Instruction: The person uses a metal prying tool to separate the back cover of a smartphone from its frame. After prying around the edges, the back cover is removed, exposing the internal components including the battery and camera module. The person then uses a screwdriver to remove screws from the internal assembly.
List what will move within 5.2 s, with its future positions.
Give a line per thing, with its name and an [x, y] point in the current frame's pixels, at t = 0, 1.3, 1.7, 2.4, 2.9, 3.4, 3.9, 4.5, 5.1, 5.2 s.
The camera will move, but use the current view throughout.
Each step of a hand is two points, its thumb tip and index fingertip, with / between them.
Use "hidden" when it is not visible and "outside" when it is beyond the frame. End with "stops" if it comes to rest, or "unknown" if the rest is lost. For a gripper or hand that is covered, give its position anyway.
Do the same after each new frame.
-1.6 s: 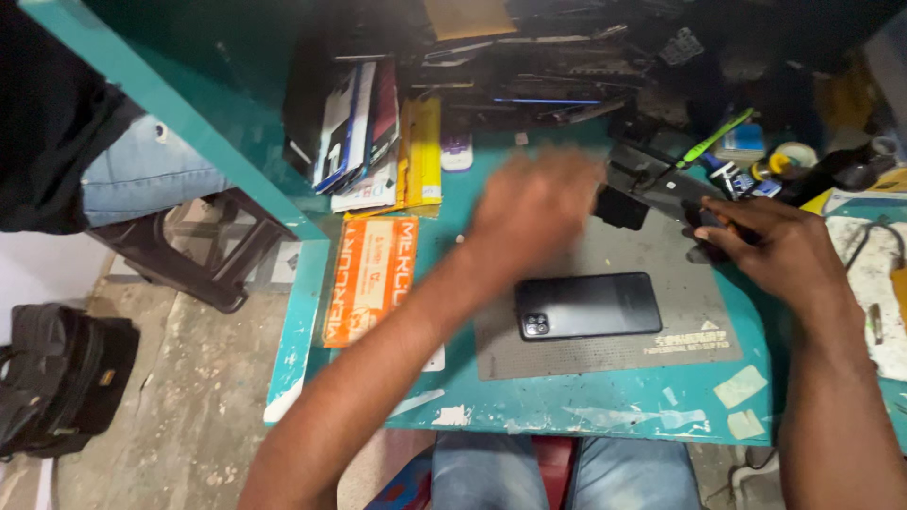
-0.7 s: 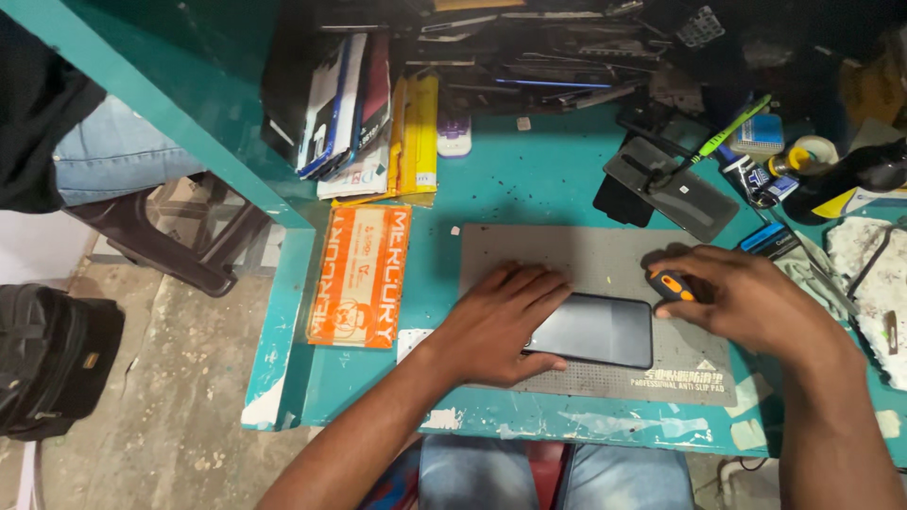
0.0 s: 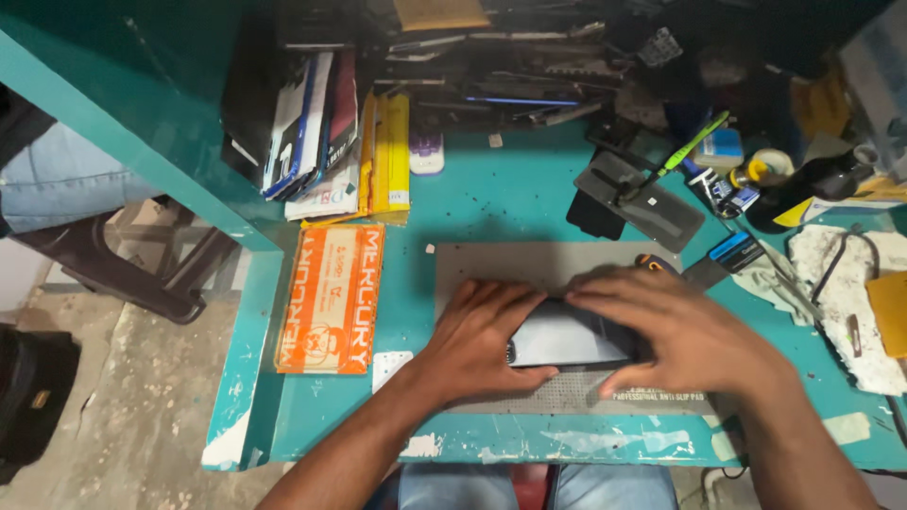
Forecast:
black smartphone: [570, 334] [599, 289] [652, 290] [566, 282] [541, 247] [518, 275] [517, 280] stops
long metal tweezers: [791, 288] [791, 288] [791, 288] [791, 288] [791, 288] hidden hidden [627, 352] [729, 292] [750, 260]
left hand: [546, 373]/[540, 288] [587, 331]/[586, 266] [575, 328]/[594, 285] [541, 299]/[532, 255] [506, 240]/[516, 223] [493, 234]/[512, 229] [494, 244]/[512, 235] [495, 242]/[515, 231] [491, 237]/[514, 235] [489, 236]/[519, 236]
right hand: [602, 398]/[573, 295] [622, 303]/[606, 301] [633, 311]/[617, 288] [600, 301]/[611, 281] [613, 296]/[605, 289] [737, 229]/[757, 228] [748, 240]/[759, 231] [628, 308]/[620, 304] [717, 247]/[693, 221] [712, 243]/[682, 207]

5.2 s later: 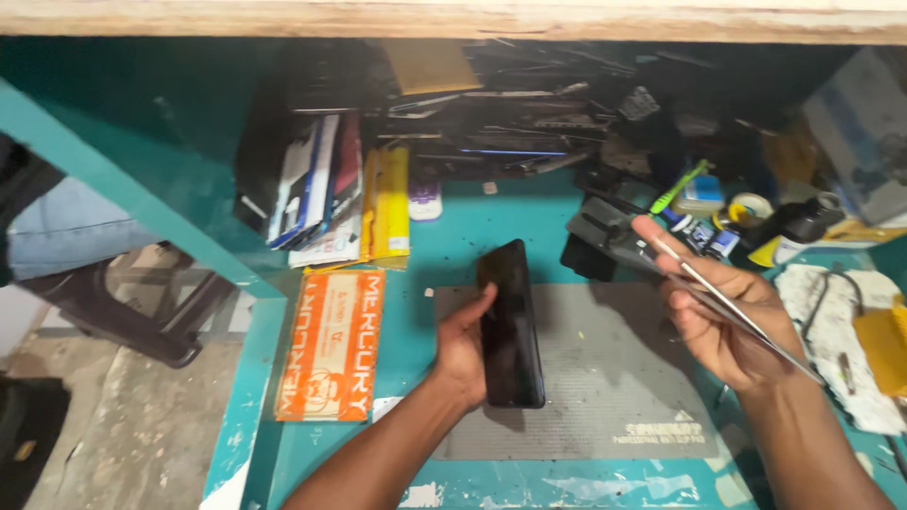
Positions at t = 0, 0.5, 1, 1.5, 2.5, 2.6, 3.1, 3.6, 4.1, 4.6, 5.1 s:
black smartphone: [510, 324] [494, 318] [488, 312] [491, 313] [493, 312] [493, 312] [491, 310] [491, 309] [495, 309] [496, 313] [502, 314]
long metal tweezers: [737, 312] [650, 297] [659, 359] [644, 346] [649, 368] [650, 370] [650, 365] [653, 363] [648, 351] [649, 364] [655, 360]
left hand: [489, 285]/[517, 285] [475, 276]/[504, 285] [480, 270]/[493, 283] [484, 272]/[495, 283] [485, 273]/[498, 282] [485, 272]/[496, 281] [484, 270]/[496, 281] [485, 274]/[490, 277] [493, 273]/[497, 281] [494, 275]/[501, 281] [500, 275]/[507, 284]
right hand: [700, 296]/[670, 261] [595, 302]/[575, 297] [586, 368]/[599, 344] [581, 370]/[603, 334] [573, 369]/[590, 350] [570, 371]/[588, 351] [568, 368]/[587, 346] [576, 368]/[583, 350] [582, 360]/[587, 346] [576, 374]/[577, 353] [572, 368]/[578, 346]

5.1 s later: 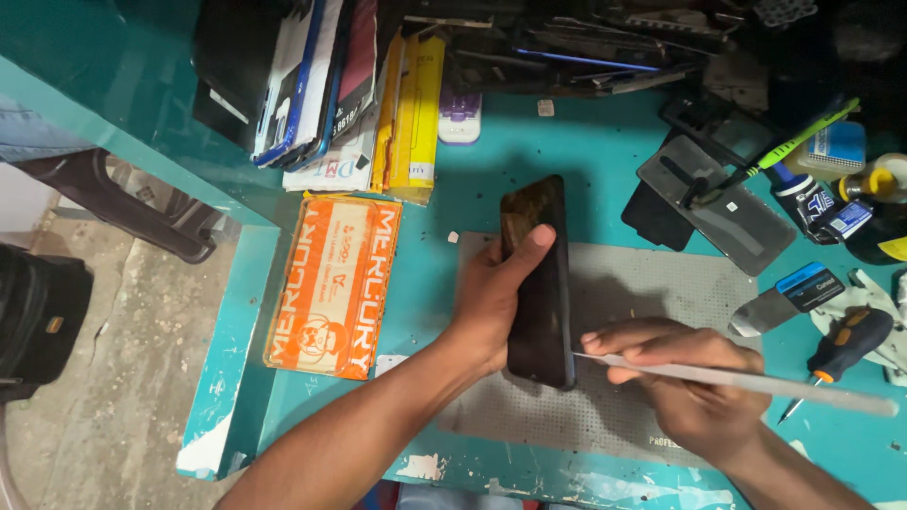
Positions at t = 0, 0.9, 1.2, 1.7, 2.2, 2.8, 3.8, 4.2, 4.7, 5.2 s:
black smartphone: [539, 283] [565, 290] [537, 267] [540, 269] [541, 271] [538, 267] [545, 260] stops
long metal tweezers: [737, 380] [735, 439] [764, 415] [760, 361] [747, 388] [744, 382] [658, 253] [657, 263] stops
flat metal pry tool with blue and black label: [788, 299] [788, 299] [788, 299] [788, 299] [788, 299] [788, 299] [788, 299] [788, 299] [784, 289] [781, 273]
left hand: [545, 235]/[549, 243] [581, 286]/[579, 249] [563, 263]/[546, 241] [560, 265]/[543, 241] [563, 272]/[548, 236] [564, 269]/[543, 244] [563, 256]/[544, 238] stops
right hand: [621, 373]/[636, 351] [624, 399]/[641, 386] [654, 404]/[667, 379] [627, 362]/[674, 338] [613, 371]/[659, 351] [613, 363]/[654, 344] [662, 306]/[681, 253] [849, 288]/[884, 279] [810, 297]/[836, 278] [801, 282]/[837, 265]

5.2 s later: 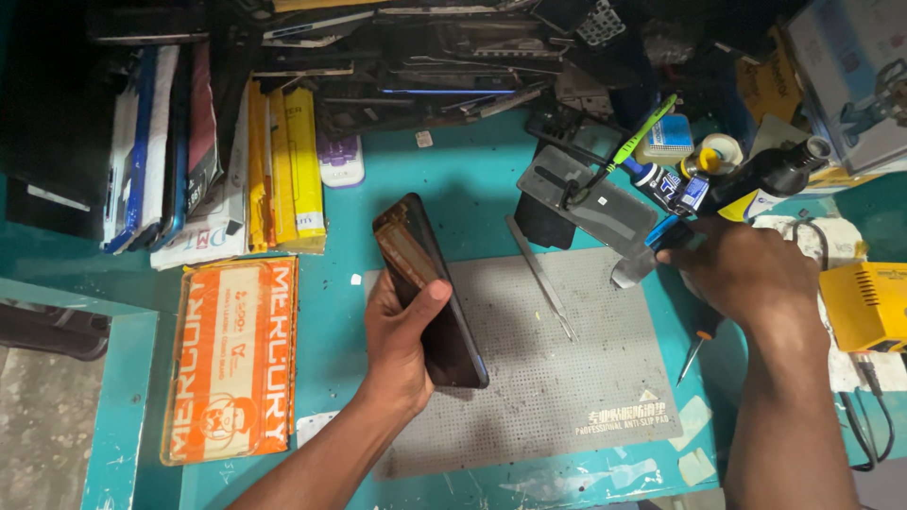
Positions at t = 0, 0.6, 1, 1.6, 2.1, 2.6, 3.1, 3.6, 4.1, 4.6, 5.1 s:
flat metal pry tool with blue and black label: [648, 252] [644, 242] [557, 268] [586, 325] [571, 322] [572, 331] [576, 336] [576, 327] [551, 315] [530, 309] [531, 290]
left hand: [441, 285]/[429, 276] [438, 285]/[424, 276] [439, 289]/[426, 277] [433, 286]/[414, 266] [435, 285]/[415, 265] [434, 287]/[407, 260] [449, 290]/[411, 260] [467, 304]/[426, 269] [457, 294]/[423, 270] [459, 296]/[430, 270] [451, 285]/[426, 265]
right hand: [664, 256]/[689, 234] [658, 259]/[666, 237] [579, 300]/[580, 283] [545, 350]/[538, 333] [531, 351]/[525, 335] [526, 356]/[520, 337] [520, 358]/[516, 345] [519, 357]/[517, 350] [519, 351]/[506, 342] [506, 346]/[498, 349] [521, 334]/[505, 316]

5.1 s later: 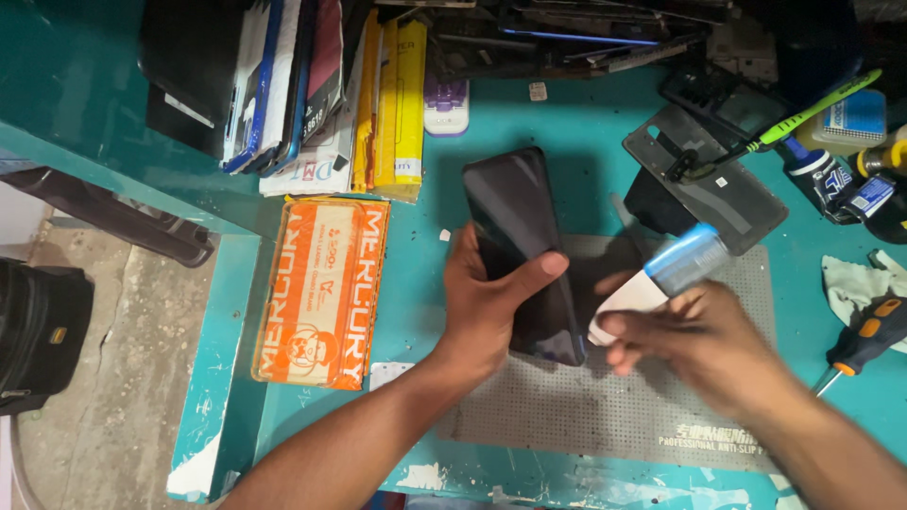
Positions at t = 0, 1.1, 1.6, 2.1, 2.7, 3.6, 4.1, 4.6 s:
black smartphone: [524, 256] [516, 248] [520, 248] [532, 255] [551, 258] [512, 239] [503, 237] [538, 281]
flat metal pry tool with blue and black label: [658, 280] [636, 283] [689, 275] [669, 276] stops
left hand: [562, 258]/[536, 231] [549, 252]/[522, 231] [552, 249]/[523, 227] [574, 265]/[534, 218] [567, 260]/[540, 227] [521, 231]/[501, 211] [505, 220]/[504, 206] [544, 266]/[560, 238]
right hand: [620, 325]/[604, 301] [658, 304]/[661, 313] [732, 277]/[750, 275] [614, 356]/[601, 336] [619, 342]/[623, 333] [644, 324]/[644, 323] [642, 329]/[638, 327] [635, 322]/[632, 328]

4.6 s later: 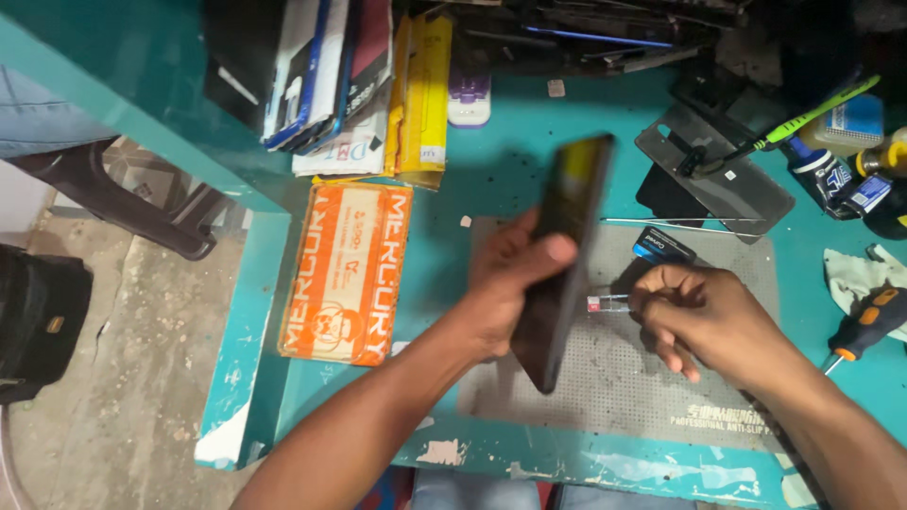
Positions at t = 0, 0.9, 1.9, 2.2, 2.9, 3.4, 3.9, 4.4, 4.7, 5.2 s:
black smartphone: [563, 262] [668, 442] [600, 318] [599, 286] [576, 260] [561, 264] [556, 261] [735, 297] [756, 318] [679, 336]
small SIM card tray: [609, 303] [409, 272] [325, 266] stops
left hand: [572, 245]/[582, 224] [656, 491]/[718, 412] [591, 350]/[631, 302] [573, 245]/[612, 296] [545, 199]/[624, 262] [529, 220]/[575, 235] [534, 240]/[558, 227] [673, 370]/[673, 349] [691, 409]/[701, 351] [649, 297]/[659, 288]
right hand: [643, 309]/[639, 315] [412, 269]/[415, 276] [633, 243]/[608, 231] [658, 316]/[640, 269] [596, 355]/[602, 291] [595, 362]/[600, 315] [582, 372]/[610, 309] [859, 246]/[819, 238] [851, 312]/[754, 291] [717, 345]/[676, 335]

